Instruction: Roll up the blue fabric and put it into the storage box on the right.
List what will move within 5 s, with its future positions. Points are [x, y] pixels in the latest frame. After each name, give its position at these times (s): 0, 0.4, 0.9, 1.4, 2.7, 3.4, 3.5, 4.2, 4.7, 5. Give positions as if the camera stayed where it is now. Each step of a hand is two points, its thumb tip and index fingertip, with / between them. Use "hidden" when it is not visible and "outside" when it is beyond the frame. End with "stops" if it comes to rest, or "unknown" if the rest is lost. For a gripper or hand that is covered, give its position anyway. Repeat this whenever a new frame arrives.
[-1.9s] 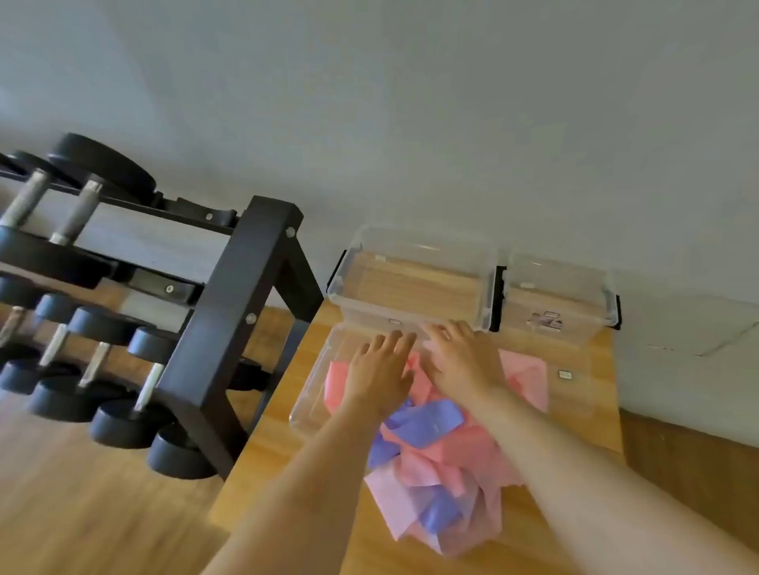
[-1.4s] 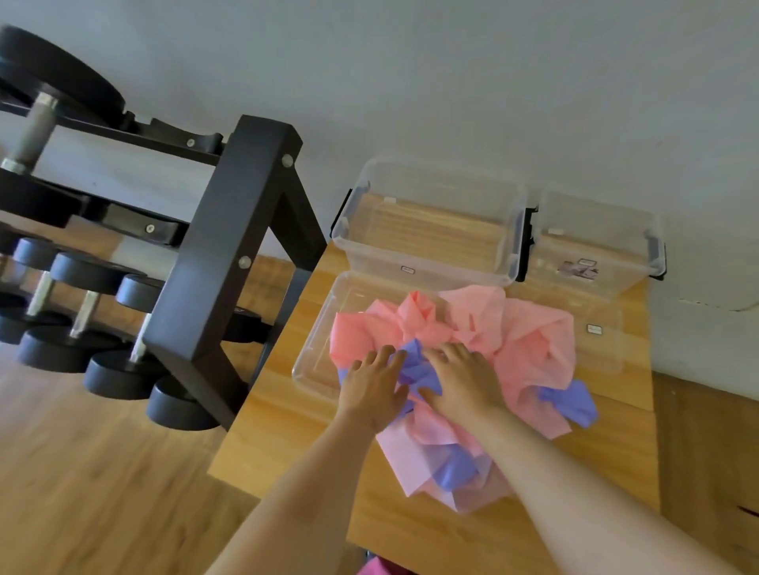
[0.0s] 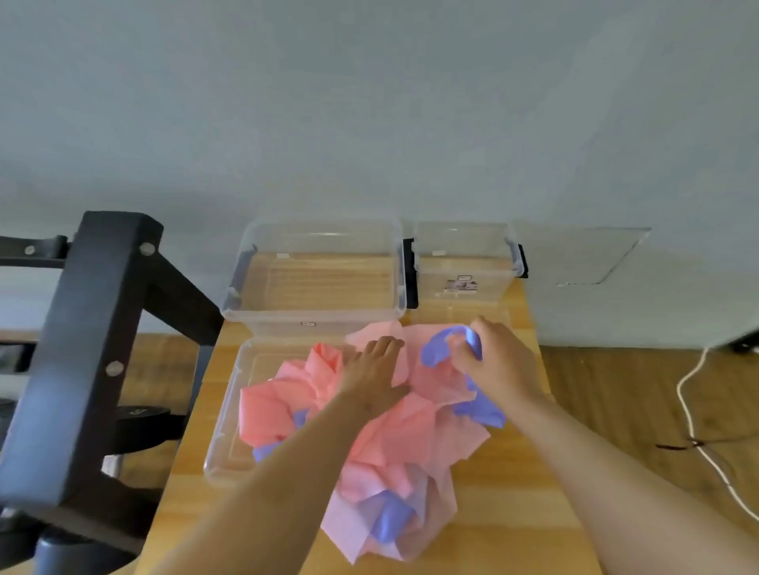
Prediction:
blue fabric band: [451, 344] [505, 376] [499, 389] [469, 372] [479, 391] [502, 408] [499, 401] [528, 424] [514, 408] [543, 444]
blue fabric band: [480, 409] [480, 409] [480, 409] [480, 409] [480, 409] [480, 409] [480, 409] [446, 399] [471, 437] [471, 437]
pile of pink fabric: [368, 427] [392, 406] [406, 410] [381, 417] [377, 411] [365, 412] [363, 411] [348, 412] [352, 416] [344, 420]
left hand: [411, 381]/[403, 336] [455, 410]/[459, 372] [420, 387]/[424, 385] [308, 395]/[305, 391] [440, 452]/[448, 412] [386, 434]/[374, 417] [388, 436]/[375, 417] [380, 457]/[374, 423] [389, 433]/[382, 403] [377, 446]/[366, 415]
right hand: [461, 335]/[477, 349] [509, 372]/[519, 377] [497, 391]/[501, 391] [455, 373]/[464, 378] [487, 452]/[482, 406] [521, 457]/[515, 438] [509, 466]/[509, 438] [474, 406]/[459, 393] [506, 464]/[505, 424] [422, 466]/[420, 446]

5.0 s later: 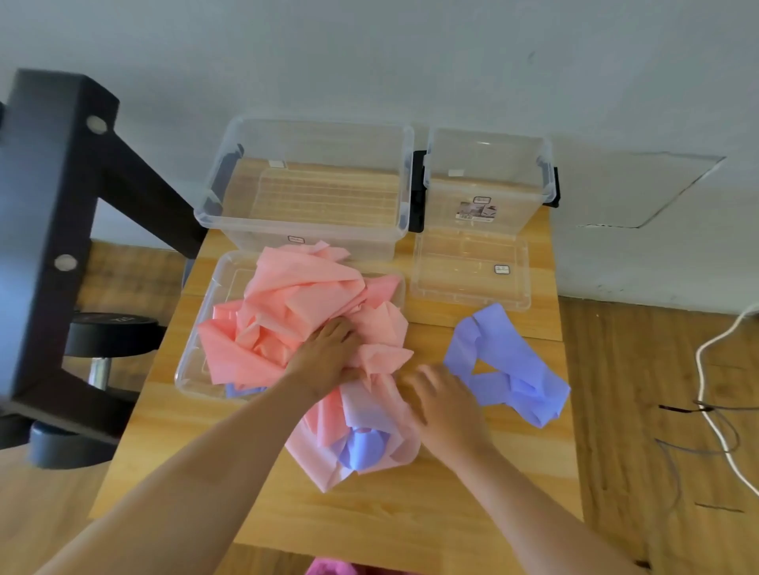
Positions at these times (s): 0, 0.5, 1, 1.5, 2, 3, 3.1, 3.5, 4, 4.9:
blue fabric band: [243, 390] [243, 390] [243, 390] [243, 390] [243, 390] [243, 390] [243, 390] [243, 390] [253, 398] [228, 309]
blue fabric band: [364, 448] [363, 444] [382, 382] [431, 318] [516, 273] [502, 326] [503, 323] [491, 347] stops
pile of pink fabric: [311, 340] [306, 344] [311, 344] [321, 347] [327, 342] [322, 349] [322, 347] [305, 347] [317, 339] [316, 342]
left hand: [360, 376]/[352, 343] [342, 393]/[345, 358] [349, 385]/[341, 371] [357, 353]/[344, 340] [340, 338]/[341, 322] [351, 351]/[344, 326] [352, 353]/[345, 323] [295, 365]/[281, 316] [257, 377]/[254, 339] [254, 336]/[257, 330]
right hand: [403, 400]/[404, 379] [376, 460]/[365, 439] [400, 363]/[398, 368] [489, 270]/[484, 272] [616, 226]/[615, 217] [477, 363]/[497, 341] [455, 354]/[476, 323] [307, 354]/[313, 307] [274, 410]/[272, 382] [314, 262]/[316, 277]

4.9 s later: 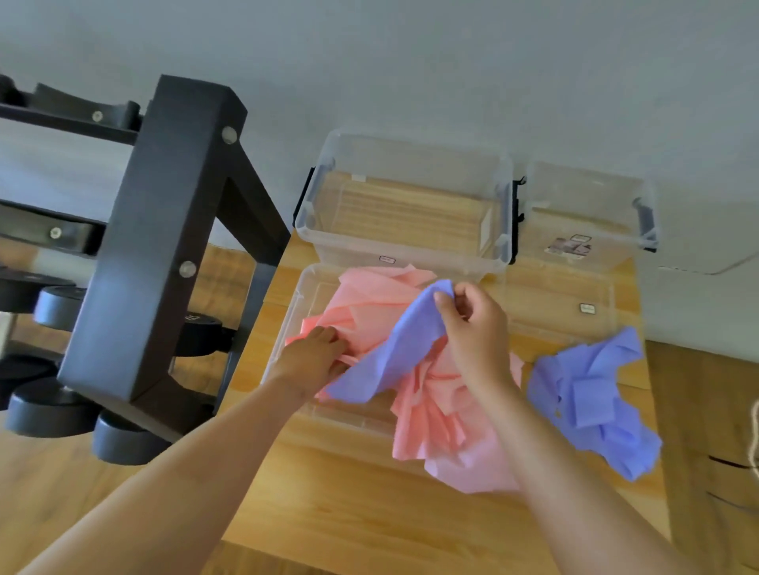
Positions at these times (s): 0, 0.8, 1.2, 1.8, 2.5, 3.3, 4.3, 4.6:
blue fabric band: [397, 346] [724, 301] [655, 372] [625, 360] [620, 365] [618, 383] stops
blue fabric band: [593, 385] [593, 385] [593, 385] [589, 404] [611, 407] [640, 421] outside outside
blue fabric band: [629, 446] [629, 446] [629, 446] [641, 452] [685, 442] [685, 452] [730, 460] [730, 460]
blue fabric band: [547, 397] [547, 397] [547, 397] [547, 397] [570, 426] [580, 421] [635, 433] [635, 433]
pile of pink fabric: [409, 368] [459, 373] [468, 375] [451, 366] [458, 353] [463, 368] [490, 366] [487, 366]
left hand: [351, 356]/[346, 348] [430, 339]/[421, 331] [454, 363]/[448, 352] [527, 455]/[529, 393] [485, 360]/[480, 338] [467, 373]/[451, 305] [553, 392]/[531, 334] [557, 409]/[538, 351]
right hand: [440, 294]/[449, 312] [687, 265]/[692, 264] [626, 373]/[622, 371] [574, 372]/[628, 327] [568, 381]/[585, 361] [527, 427]/[555, 358] [554, 396]/[565, 380] [551, 427]/[562, 418]

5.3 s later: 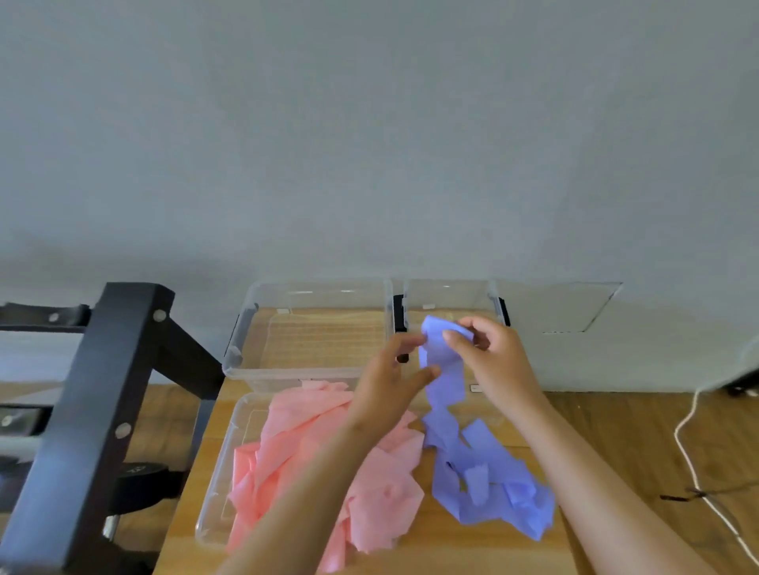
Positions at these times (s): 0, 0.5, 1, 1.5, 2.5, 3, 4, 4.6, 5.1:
blue fabric band: [442, 368] [435, 289] [656, 186] [754, 132] [741, 199] [678, 292] [648, 272] outside hidden
left hand: [432, 368]/[426, 342] [441, 231]/[442, 237] [672, 39]/[703, 10] outside outside [627, 55]/[687, 101] outside/[664, 45] outside unknown
right hand: [445, 332]/[455, 346] [464, 167]/[448, 175] [704, 12]/[712, 5] outside outside [694, 31]/[740, 1] [717, 13]/outside unknown

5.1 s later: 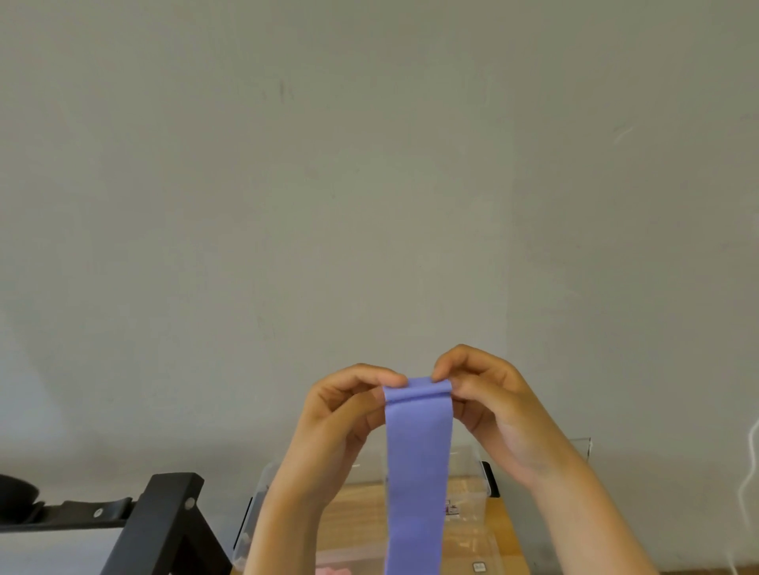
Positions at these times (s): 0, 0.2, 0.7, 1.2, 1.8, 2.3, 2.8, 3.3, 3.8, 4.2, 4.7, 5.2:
blue fabric band: [417, 472] [420, 478] [411, 446] [407, 482] [408, 467] [414, 495] [421, 479] [410, 470] [400, 499] [424, 479] [404, 484] [395, 480]
left hand: [388, 392]/[403, 388] [398, 390]/[403, 396] [387, 389]/[395, 387] [394, 400]/[393, 393] [398, 386]/[402, 383] [390, 403]/[401, 402] [398, 386]/[405, 392] [398, 406]/[396, 391] [397, 413]/[394, 406] [398, 415]/[398, 402] [390, 425]/[390, 411] [396, 415]/[398, 410]
right hand: [443, 380]/[441, 387] [420, 383]/[429, 391] [421, 383]/[414, 386] [420, 396]/[423, 392] [418, 385]/[411, 385] [417, 405]/[419, 397] [424, 395]/[412, 392] [412, 398]/[412, 393] [409, 427]/[404, 398] [415, 417]/[410, 411] [406, 412]/[409, 393] [404, 424]/[405, 391]

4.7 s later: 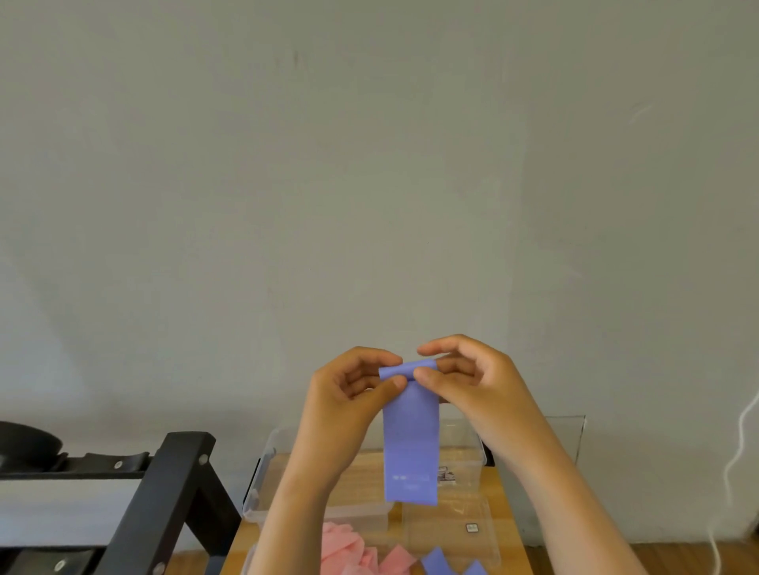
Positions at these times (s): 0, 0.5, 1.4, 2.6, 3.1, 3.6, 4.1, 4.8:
blue fabric band: [410, 433] [402, 429] [422, 402] [414, 401] [412, 401] [415, 391] [418, 391] [414, 370]
left hand: [398, 381]/[400, 368] [405, 372]/[406, 368] [400, 351]/[413, 357] [393, 355]/[422, 363] [394, 360]/[406, 354] [398, 357]/[410, 357] [410, 371]/[410, 350] [401, 362]/[410, 361]

